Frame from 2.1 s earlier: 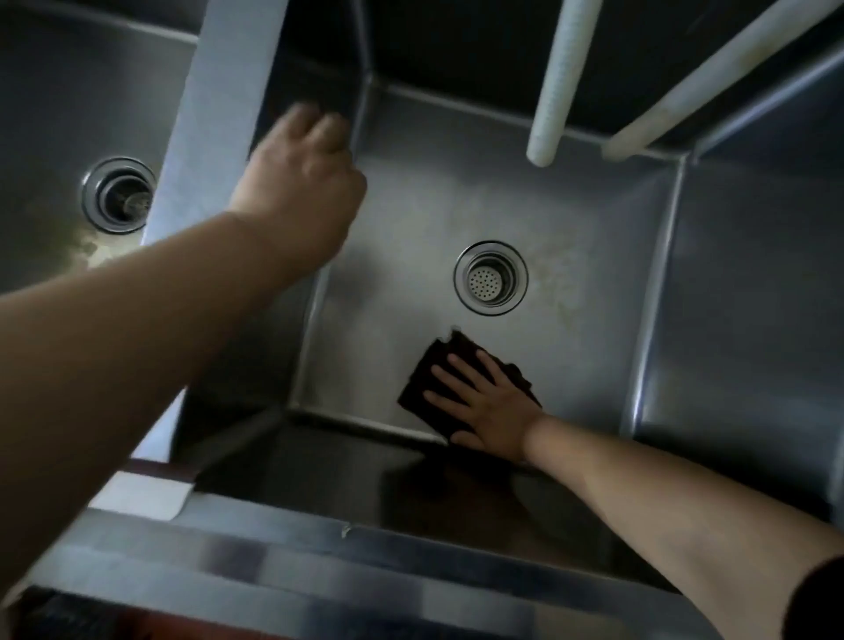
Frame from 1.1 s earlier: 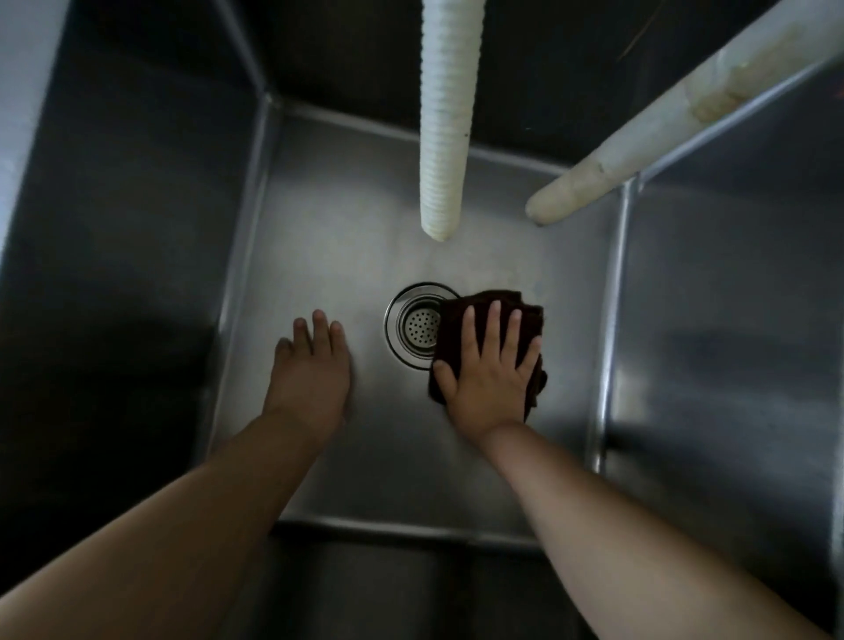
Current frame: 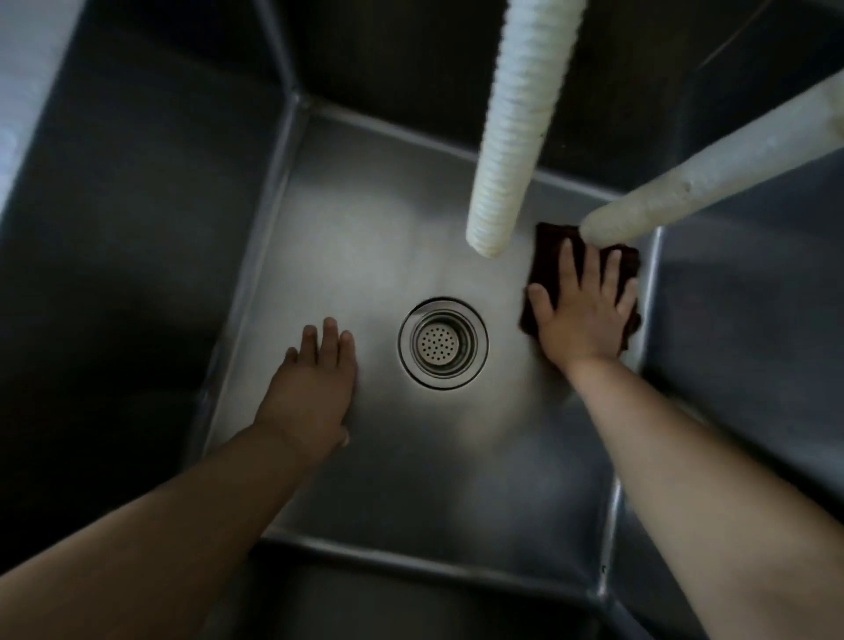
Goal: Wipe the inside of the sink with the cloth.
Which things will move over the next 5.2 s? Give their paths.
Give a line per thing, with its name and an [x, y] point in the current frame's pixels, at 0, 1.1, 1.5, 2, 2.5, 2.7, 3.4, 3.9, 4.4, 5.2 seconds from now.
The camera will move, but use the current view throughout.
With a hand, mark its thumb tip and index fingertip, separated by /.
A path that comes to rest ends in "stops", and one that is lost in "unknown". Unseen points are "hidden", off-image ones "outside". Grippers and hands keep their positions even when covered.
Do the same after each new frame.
dark brown cloth: [583, 284] [487, 202] [600, 278] [559, 483] [610, 264] [609, 274] [553, 530] [467, 378] [478, 365] [483, 358]
left hand: [346, 433]/[343, 327] [335, 394]/[336, 320] [338, 428]/[338, 326] [346, 437]/[343, 328] [352, 432]/[342, 325] [353, 435]/[344, 325] [348, 443]/[342, 328] [342, 436]/[342, 327] [341, 431]/[340, 324] [362, 413]/[398, 335]
right hand: [536, 286]/[568, 246] [451, 223]/[468, 173] [559, 286]/[590, 249] [500, 481]/[556, 444] [557, 268]/[596, 234] [559, 275]/[597, 235] [480, 511]/[565, 510] [404, 395]/[435, 341] [433, 340]/[437, 345] [400, 379]/[435, 347]

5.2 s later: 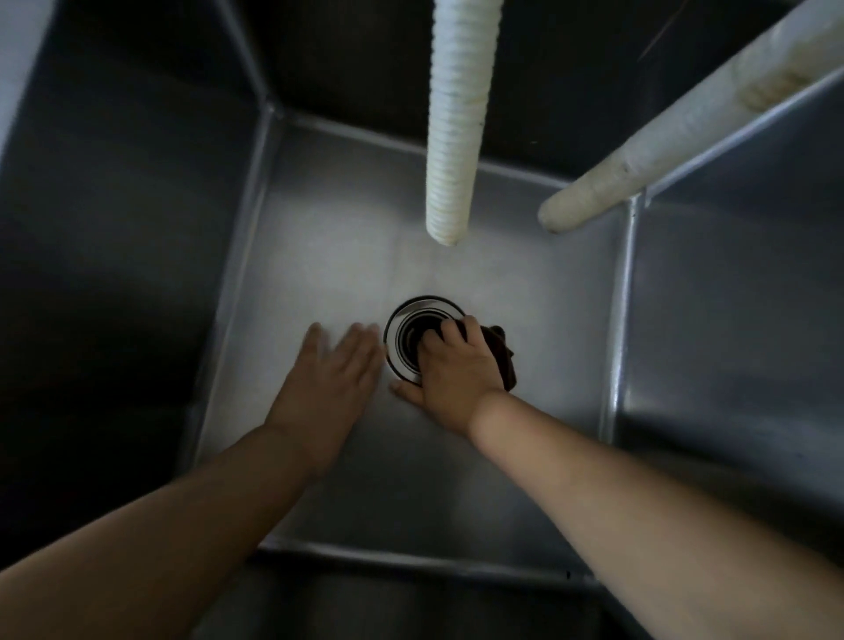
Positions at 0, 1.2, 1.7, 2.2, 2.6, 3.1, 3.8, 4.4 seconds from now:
dark brown cloth: [470, 354] [471, 350] [476, 344] [477, 344] [481, 350] [522, 339] [384, 266] [525, 387]
left hand: [352, 414]/[384, 335] [369, 428]/[409, 331] [365, 427]/[409, 332] [365, 427]/[408, 334] [366, 430]/[409, 332] [367, 428]/[405, 305] [355, 420]/[334, 316] [317, 355]/[319, 317]
right hand: [389, 379]/[422, 346] [379, 365]/[403, 337] [399, 378]/[417, 348] [378, 388]/[409, 340] [401, 377]/[411, 359] [473, 365]/[479, 319] [359, 310]/[334, 273] [476, 426]/[477, 374]

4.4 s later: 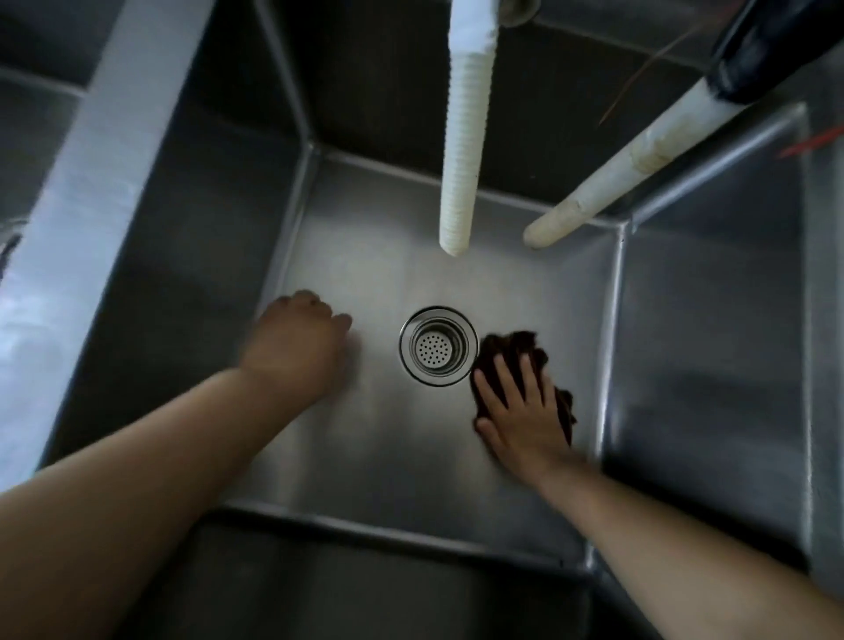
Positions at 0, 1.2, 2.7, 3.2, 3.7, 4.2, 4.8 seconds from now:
dark brown cloth: [521, 388] [491, 417] [292, 392] [474, 415] [419, 408] [351, 465] [537, 307]
left hand: [343, 349]/[345, 318] [237, 178]/[237, 182] [237, 170]/[228, 203] [232, 174]/[223, 211] [233, 168]/[228, 201] [270, 249]/[260, 244] [357, 378]/[366, 324]
right hand: [477, 421]/[479, 375] [457, 462]/[449, 417] [263, 438]/[246, 402] [447, 453]/[441, 406] [356, 449]/[369, 390] [333, 517]/[306, 487] [492, 305]/[506, 268]

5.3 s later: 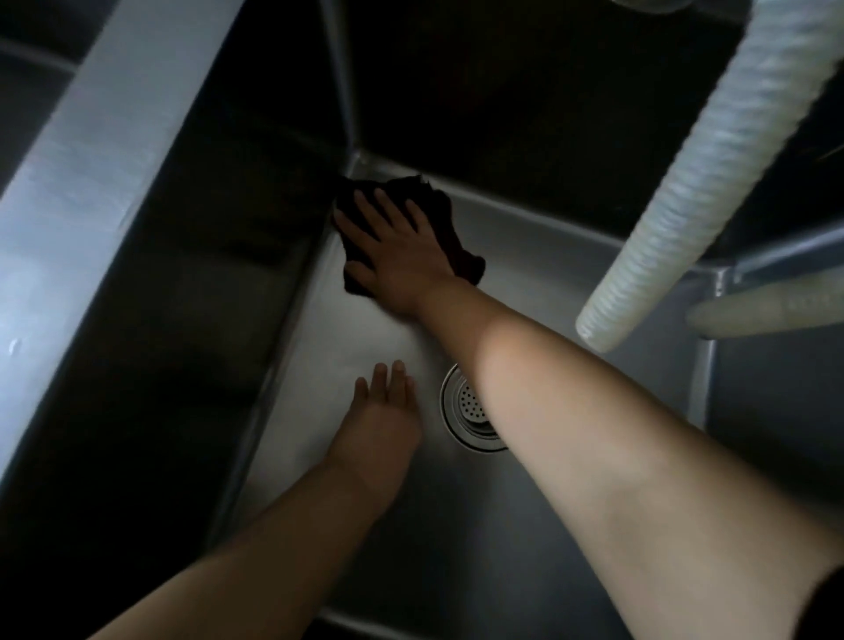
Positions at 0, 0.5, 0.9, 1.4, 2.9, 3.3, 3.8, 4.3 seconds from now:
dark brown cloth: [402, 238] [653, 301] [626, 440] [605, 435] [563, 535] [628, 591] outside outside
left hand: [394, 425]/[405, 364] [392, 424]/[408, 365] [392, 434]/[408, 371] [394, 450]/[410, 373] [378, 423]/[370, 390] [427, 489]/[412, 444] outside/[252, 576] unknown
right hand: [351, 263]/[340, 214] [598, 300]/[615, 258] [561, 444]/[581, 393] [540, 458]/[546, 392] [522, 595]/[501, 511] [552, 582]/[611, 527] outside/[506, 635] outside

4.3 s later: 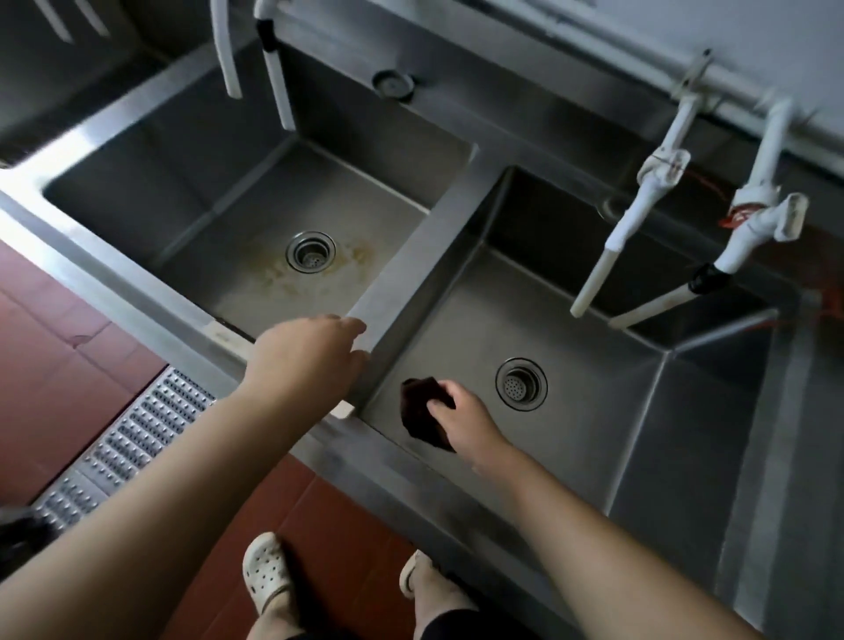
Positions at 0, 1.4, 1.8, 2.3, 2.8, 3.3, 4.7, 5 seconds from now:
dark brown cloth: [426, 412] [50, 185] [105, 172] [189, 183] [226, 236] [243, 243] [210, 244] [269, 192]
left hand: [363, 338]/[368, 315] [36, 167]/[56, 158] [95, 145]/[113, 141] [166, 158]/[183, 164] [186, 147]/[201, 154] [198, 103]/[209, 113] [200, 96]/[199, 110] [203, 97]/[199, 110]
right hand: [431, 402]/[424, 391] [57, 191]/[46, 165] [105, 189]/[122, 157] [214, 191]/[221, 190] [230, 261]/[237, 261] [215, 248]/[242, 232] [181, 243]/[196, 234] [242, 189]/[256, 175]

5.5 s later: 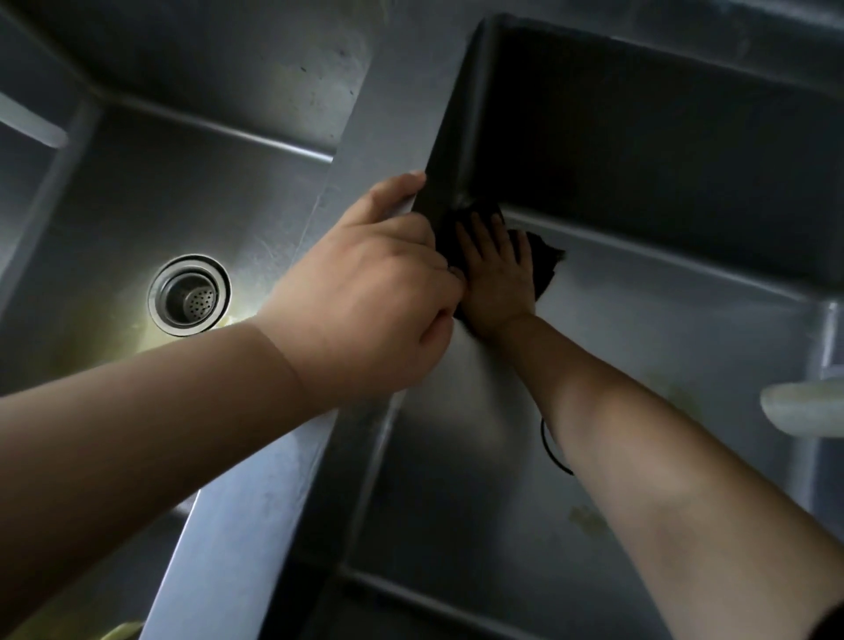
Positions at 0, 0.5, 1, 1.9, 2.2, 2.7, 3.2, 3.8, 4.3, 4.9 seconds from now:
dark brown cloth: [498, 264] [435, 451] [451, 430] [414, 500] [465, 551] [692, 538] [565, 362] [685, 487] [633, 473] [630, 370]
left hand: [441, 289]/[426, 316] [431, 299]/[438, 218] [416, 292]/[410, 225] [420, 291]/[412, 246] [427, 306]/[421, 246] [467, 430]/[473, 401] [454, 439]/[463, 373] [457, 454]/[464, 375] [461, 468]/[464, 374] [457, 451]/[468, 374]
right hand: [453, 269]/[461, 226] [397, 495]/[398, 432] [409, 458]/[410, 396] [381, 561]/[377, 493] [463, 612]/[432, 568] [643, 569]/[645, 499] [533, 374]/[546, 324] [633, 511]/[652, 451] [591, 496]/[594, 431] [586, 371]/[616, 326]

